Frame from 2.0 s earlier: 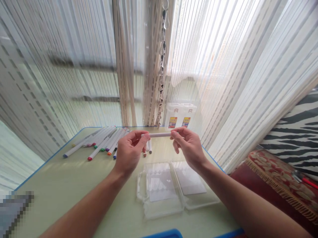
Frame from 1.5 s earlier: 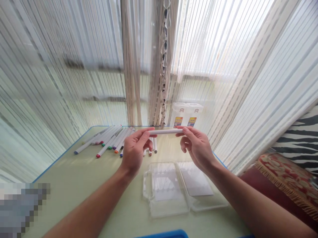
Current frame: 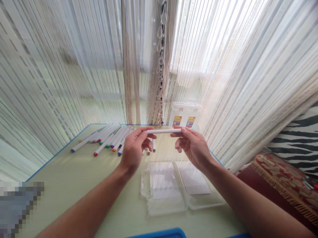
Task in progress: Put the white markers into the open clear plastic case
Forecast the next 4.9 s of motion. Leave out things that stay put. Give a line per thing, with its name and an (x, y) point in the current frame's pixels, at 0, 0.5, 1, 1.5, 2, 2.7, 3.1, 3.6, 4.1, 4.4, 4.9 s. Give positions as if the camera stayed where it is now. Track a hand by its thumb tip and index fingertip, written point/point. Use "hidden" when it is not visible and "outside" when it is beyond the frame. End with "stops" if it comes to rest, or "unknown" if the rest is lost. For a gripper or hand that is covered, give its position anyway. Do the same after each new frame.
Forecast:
white marker with green ends: (164, 132) (169, 137) (166, 138) (165, 133) (166, 142) (163, 134) (167, 140) (165, 139) (166, 135) (167, 139) (163, 137)
left hand: (149, 132)/(153, 129) (160, 137)/(158, 136) (163, 139)/(160, 137) (150, 131)/(156, 130) (166, 144)/(159, 143) (150, 131)/(155, 131) (164, 142)/(162, 141) (164, 143)/(161, 143) (156, 133)/(157, 135) (163, 140)/(160, 139) (161, 137)/(158, 139)
right hand: (181, 128)/(175, 129) (172, 137)/(175, 137) (172, 136)/(174, 136) (182, 128)/(174, 130) (168, 143)/(176, 141) (178, 129)/(173, 131) (169, 139)/(175, 140) (170, 140)/(170, 137) (178, 129)/(174, 134) (170, 139)/(172, 139) (174, 135)/(172, 135)

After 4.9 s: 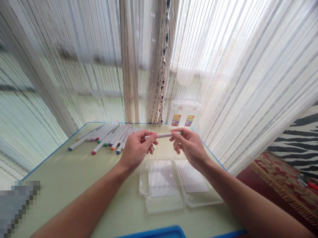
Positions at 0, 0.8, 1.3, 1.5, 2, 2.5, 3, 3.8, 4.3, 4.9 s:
white marker with green ends: (162, 136) (161, 130) (161, 130) (161, 130) (158, 132) (156, 133) (157, 138) (166, 146) (168, 151) (157, 134)
left hand: (160, 136)/(157, 138) (150, 129)/(153, 128) (147, 128)/(149, 126) (147, 128)/(148, 126) (146, 125)/(148, 129) (147, 125)/(150, 124) (154, 130)/(155, 124) (171, 154)/(172, 146) (172, 158)/(173, 149) (149, 126)/(149, 129)
right hand: (173, 133)/(171, 133) (177, 128)/(173, 129) (178, 130)/(173, 129) (178, 131)/(173, 129) (170, 133)/(166, 135) (164, 142)/(162, 143) (161, 157)/(159, 152) (162, 151)/(159, 147) (163, 150)/(160, 146) (165, 142)/(162, 142)

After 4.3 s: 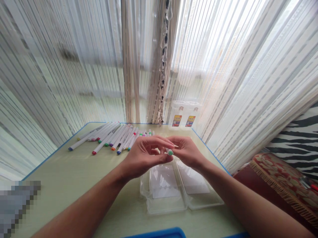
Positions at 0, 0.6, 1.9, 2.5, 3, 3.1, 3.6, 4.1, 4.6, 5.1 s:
white marker with green ends: (169, 151) (158, 135) (159, 134) (160, 143) (164, 153) (164, 153) (165, 153) (162, 138) (156, 133) (158, 132)
left hand: (173, 159)/(174, 150) (150, 126)/(150, 129) (146, 129)/(148, 129) (154, 138)/(157, 138) (165, 146)/(168, 147) (165, 146)/(168, 147) (165, 146)/(167, 146) (151, 133)/(152, 132) (147, 128)/(147, 125) (151, 132)/(149, 125)
right hand: (164, 150)/(161, 147) (166, 142)/(163, 142) (171, 138)/(170, 134) (168, 151)/(168, 143) (167, 161)/(167, 154) (167, 160)/(167, 154) (167, 161)/(168, 154) (173, 146)/(172, 141) (169, 140)/(169, 139) (168, 141)/(169, 138)

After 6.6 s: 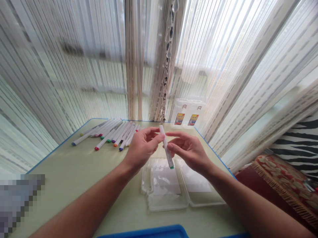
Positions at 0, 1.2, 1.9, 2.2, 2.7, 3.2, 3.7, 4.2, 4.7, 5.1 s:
white marker with green ends: (166, 147) (157, 180) (155, 180) (154, 180) (155, 179) (155, 180) (154, 179) (154, 180) stops
left hand: (168, 135)/(165, 132) (160, 141)/(160, 149) (159, 145)/(158, 153) (158, 148)/(159, 154) (155, 153)/(158, 154) (156, 164)/(160, 158) (154, 160)/(159, 154) (153, 160)/(158, 155) stops
right hand: (167, 147)/(165, 136) (155, 172)/(157, 156) (153, 171)/(154, 157) (153, 171)/(152, 161) (153, 170)/(155, 157) (154, 189)/(154, 160) (153, 185)/(153, 159) (153, 188)/(153, 162) stops

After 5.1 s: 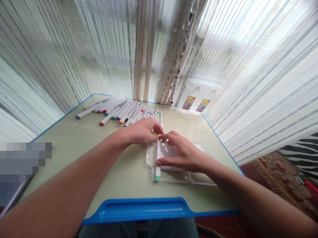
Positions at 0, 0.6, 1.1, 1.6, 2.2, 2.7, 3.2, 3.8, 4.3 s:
left hand: (157, 141)/(163, 138) (157, 141)/(163, 139) (158, 118)/(157, 123) (158, 117)/(157, 118) (149, 115)/(149, 115) (150, 117)/(149, 117) (146, 114)/(148, 115) (162, 124)/(159, 120) (164, 126)/(160, 126)
right hand: (157, 166)/(158, 142) (157, 165)/(158, 142) (159, 147)/(161, 140) (160, 144)/(162, 144) (162, 141)/(164, 141) (163, 141)/(165, 142) (165, 138)/(165, 142) (169, 135)/(167, 139) (168, 137)/(166, 140)

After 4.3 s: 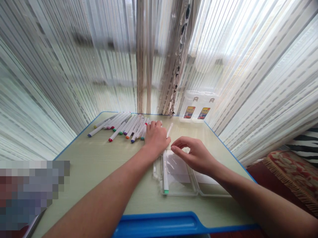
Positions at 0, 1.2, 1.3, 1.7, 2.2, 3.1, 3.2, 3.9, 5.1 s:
white marker with gray ends: (169, 130) (176, 126) (176, 130) (179, 132) (175, 129) (176, 128) (176, 125) (183, 126) (181, 124)
left hand: (168, 137)/(164, 137) (173, 120)/(174, 121) (174, 121)/(175, 123) (181, 130)/(183, 133) (171, 122)/(172, 124) (171, 121)/(174, 123) (168, 119)/(172, 122) (177, 127)/(180, 125) (176, 130)/(177, 123)
right hand: (173, 148)/(172, 151) (182, 132)/(174, 134) (181, 134)/(174, 137) (179, 133)/(180, 145) (180, 133)/(178, 136) (182, 130)/(181, 136) (186, 127)/(184, 131) (196, 121)/(196, 123) (198, 119)/(197, 123)

